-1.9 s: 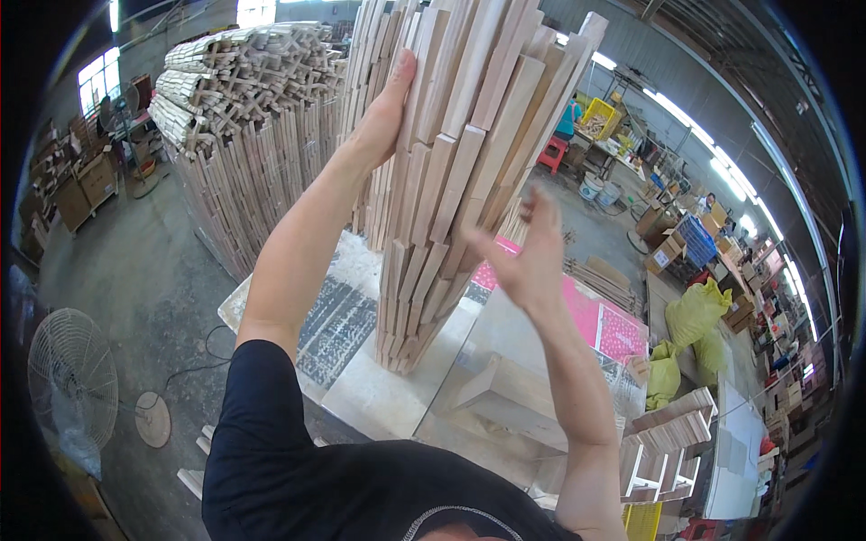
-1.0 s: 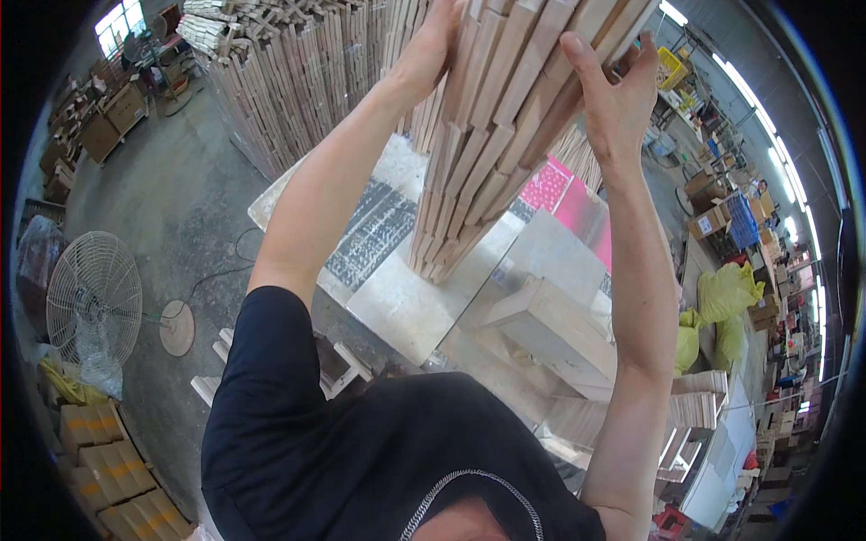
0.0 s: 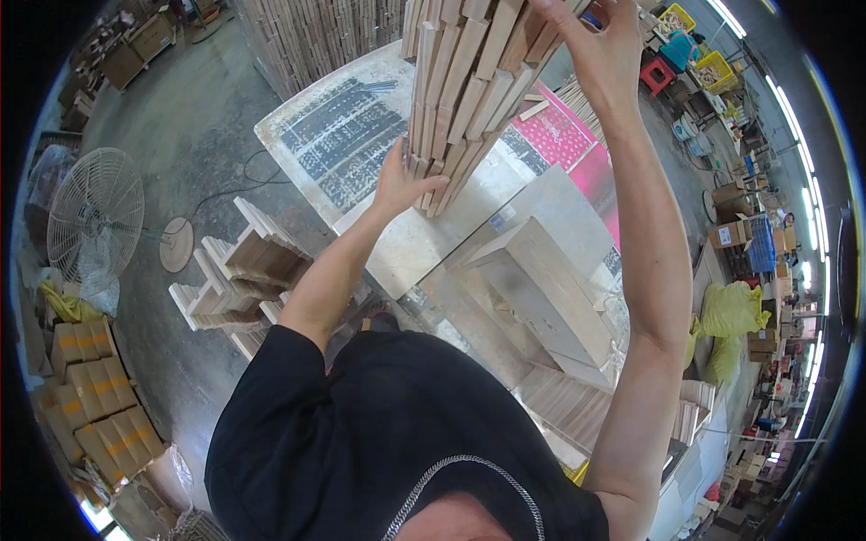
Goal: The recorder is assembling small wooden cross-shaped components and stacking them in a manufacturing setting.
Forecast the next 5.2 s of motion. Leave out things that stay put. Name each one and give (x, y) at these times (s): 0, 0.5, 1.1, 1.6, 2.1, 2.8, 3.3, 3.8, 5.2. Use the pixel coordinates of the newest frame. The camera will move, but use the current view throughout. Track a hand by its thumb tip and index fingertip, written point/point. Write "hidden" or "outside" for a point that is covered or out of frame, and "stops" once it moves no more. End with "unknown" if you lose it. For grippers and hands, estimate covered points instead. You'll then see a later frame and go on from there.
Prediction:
tall stack of nested wooden crosses: (474, 84) (511, 54) (562, 80) (574, 39) (581, 19) (575, 4) (555, 21) (558, 31) (523, 41)
left hand: (441, 178)/(402, 136) (390, 176)/(396, 209) (417, 182)/(436, 192) (460, 110)/(474, 126) (479, 89)/(491, 105) (462, 96)/(476, 111) (462, 99)/(476, 119) (476, 94)/(492, 112) (390, 203)/(391, 195)
right hand: outside outside (718, 76)/(686, 24) unknown

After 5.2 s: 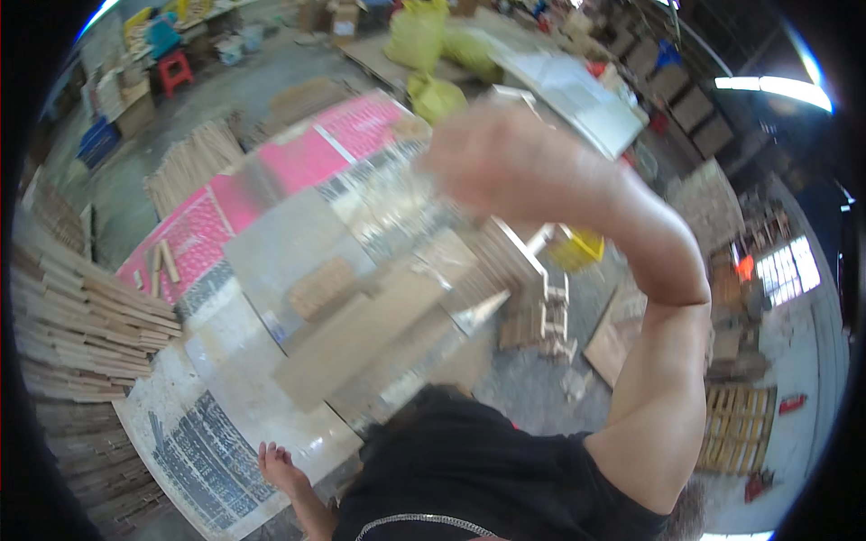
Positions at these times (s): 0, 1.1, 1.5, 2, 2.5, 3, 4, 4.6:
H-shaped wooden piece: hidden (554, 209) (447, 407) (426, 437) (415, 428) (436, 403) (417, 398) (403, 396)
H-shaped wooden piece: hidden hidden hidden (405, 535) (426, 511) (436, 408) (413, 397) (402, 394)
left hand: (270, 448)/(261, 443) (358, 459)/(351, 454) outside (417, 537)/outside (443, 512)/(431, 514) (440, 422)/(436, 417) (416, 409)/(414, 406) (407, 403)/(399, 393)
right hand: (471, 177)/(472, 172) (567, 231)/(564, 212) (464, 426)/(441, 413) (447, 437)/(437, 433) (432, 426)/(428, 422) (447, 400)/(444, 403) (432, 394)/(422, 396) (415, 393)/(416, 398)

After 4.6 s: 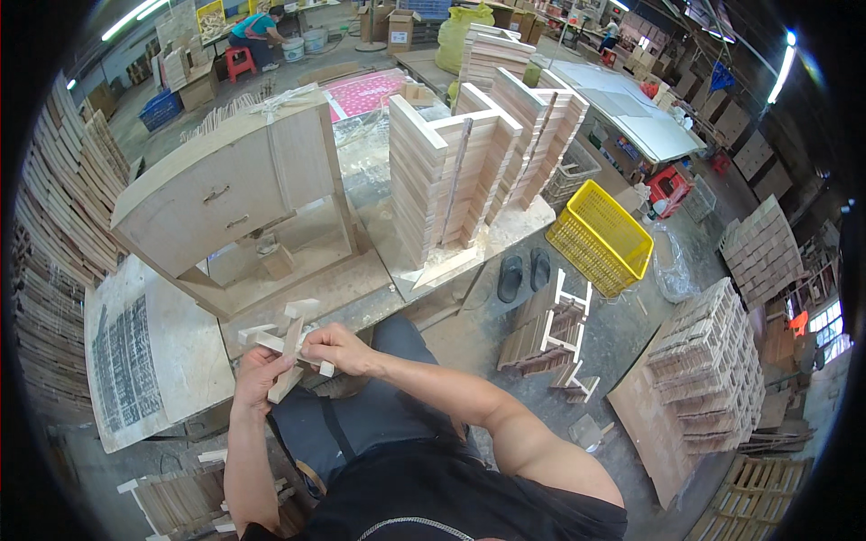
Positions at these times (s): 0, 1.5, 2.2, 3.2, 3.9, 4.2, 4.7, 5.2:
H-shaped wooden piece: (288, 348) (273, 259) (267, 249) (271, 248) (262, 252) (272, 259) (216, 384) (184, 343)
H-shaped wooden piece: (291, 348) (263, 268) (257, 255) (262, 256) (257, 261) (268, 261) (215, 384) (182, 346)
left hand: (291, 360)/(291, 347) (274, 285)/(265, 285) (268, 260)/(258, 263) (266, 270)/(256, 271) (258, 273)/(250, 274) (265, 285)/(255, 287) (201, 382)/(217, 387) (258, 503)/(254, 501)
right hand: (304, 351)/(308, 361) (297, 266)/(305, 256) (292, 251)/(315, 242) (293, 259)/(302, 247) (282, 262)/(291, 250) (294, 275)/(303, 263) (281, 354)/(245, 359) (200, 335)/(204, 326)

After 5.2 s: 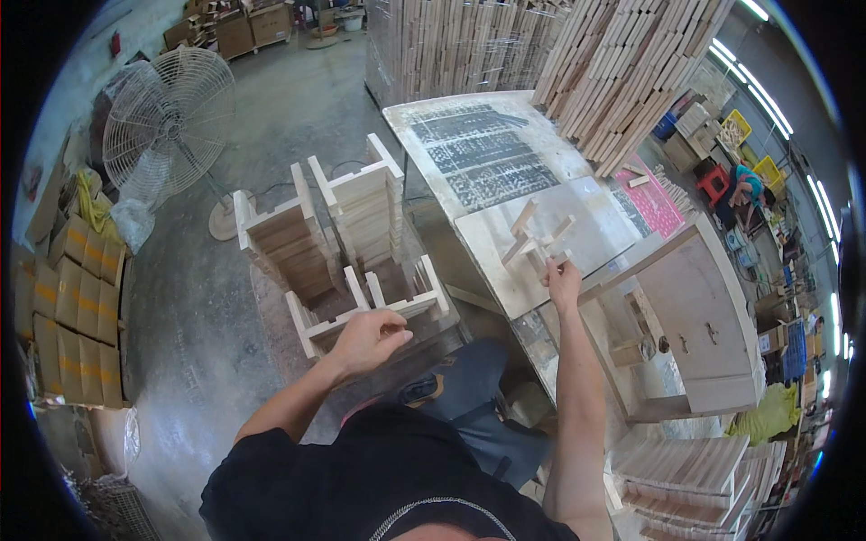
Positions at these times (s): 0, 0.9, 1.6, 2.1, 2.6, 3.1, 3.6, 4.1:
H-shaped wooden piece: hidden hidden hidden hidden hidden hidden (411, 278) (510, 292)
H-shaped wooden piece: hidden hidden hidden hidden hidden (733, 480) (728, 473) (660, 506)
left hand: (406, 336)/(403, 327) (636, 435)/(624, 435) (648, 448)/(635, 456) (462, 355)/(461, 345) (320, 318)/(315, 312) (313, 302)/(308, 296) (401, 291)/(412, 289) (488, 313)/(500, 319)
right hand: (545, 258)/(550, 259) (651, 516)/(642, 497) (648, 496)/(644, 481) (588, 506)/(581, 494) (563, 440)/(570, 429) (741, 502)/(749, 496) (726, 495)/(736, 484) (625, 528)/(632, 528)

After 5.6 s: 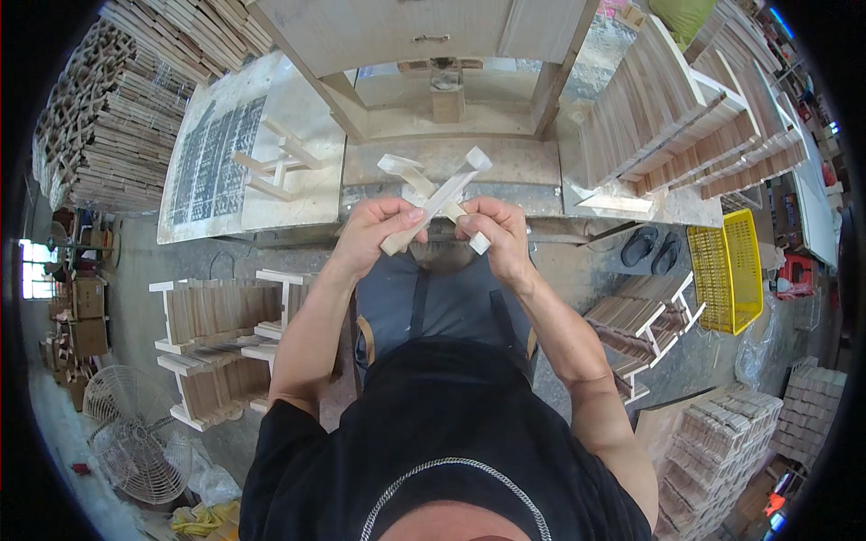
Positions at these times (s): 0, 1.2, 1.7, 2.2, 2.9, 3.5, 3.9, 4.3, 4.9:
H-shaped wooden piece: (437, 202) (434, 91) (427, 90) (425, 95) (430, 92) (426, 94) (432, 94) (361, 176) (241, 145)
H-shaped wooden piece: (440, 202) (458, 93) (452, 92) (452, 95) (455, 90) (452, 92) (453, 94) (369, 168) (240, 145)
left hand: (413, 210)/(422, 220) (435, 101)/(424, 99) (429, 101)/(421, 97) (428, 107)/(420, 102) (431, 102)/(422, 97) (425, 107)/(415, 108) (431, 104)/(419, 105) (359, 184)/(367, 186) (287, 187)/(265, 182)
right hand: (464, 220)/(456, 221) (459, 104)/(476, 112) (459, 115)/(480, 112) (459, 114)/(476, 115) (460, 110)/(483, 110) (460, 116)/(478, 118) (463, 116)/(487, 118) (483, 195)/(457, 169) (278, 111)/(282, 107)

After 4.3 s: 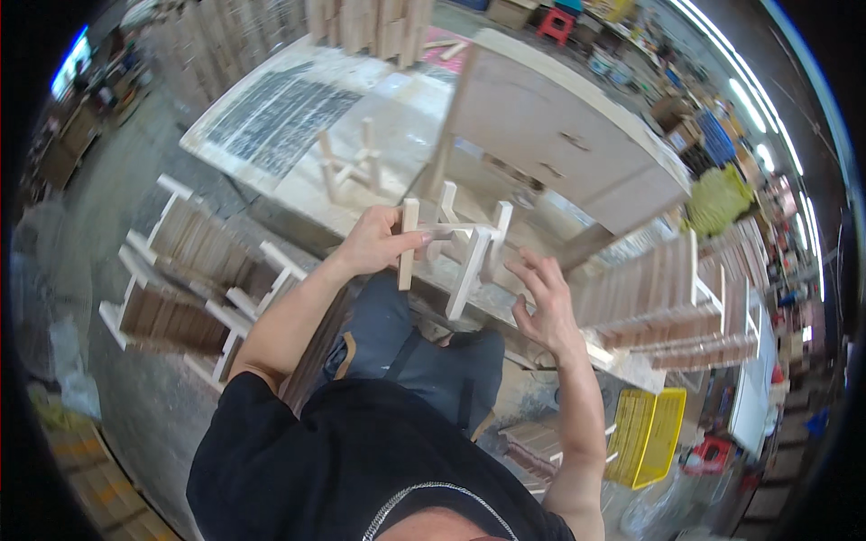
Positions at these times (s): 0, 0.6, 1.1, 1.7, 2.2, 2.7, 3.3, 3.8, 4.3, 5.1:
H-shaped wooden piece: (447, 233) (339, 127) (345, 154) (356, 170) stops
H-shaped wooden piece: (463, 233) (340, 127) (349, 154) (362, 170) (355, 171) stops
H-shaped wooden piece: hidden hidden hidden hidden (283, 287) (269, 271) (288, 259) (480, 318) (467, 300) (471, 270)
H-shaped wooden piece: hidden hidden hidden hidden hidden (710, 294) (704, 270) (473, 287) (467, 300) (472, 268)
left hand: (428, 235)/(427, 238) (339, 189)/(323, 170) (331, 191)/(327, 184) (348, 196)/(333, 188) (273, 302)/(266, 301) (255, 290)/(250, 284) (309, 303)/(310, 283) (446, 334)/(452, 314) (449, 303)/(448, 310) (456, 263)/(457, 274)
right hand: (514, 297)/(509, 268) (390, 125)/(393, 124) (391, 157)/(393, 155) (373, 195)/(390, 182) (417, 299)/(419, 276) (731, 325)/(743, 304) (686, 325)/(692, 317) (484, 336)/(489, 315) (478, 323)/(476, 316) (482, 289)/(480, 294)

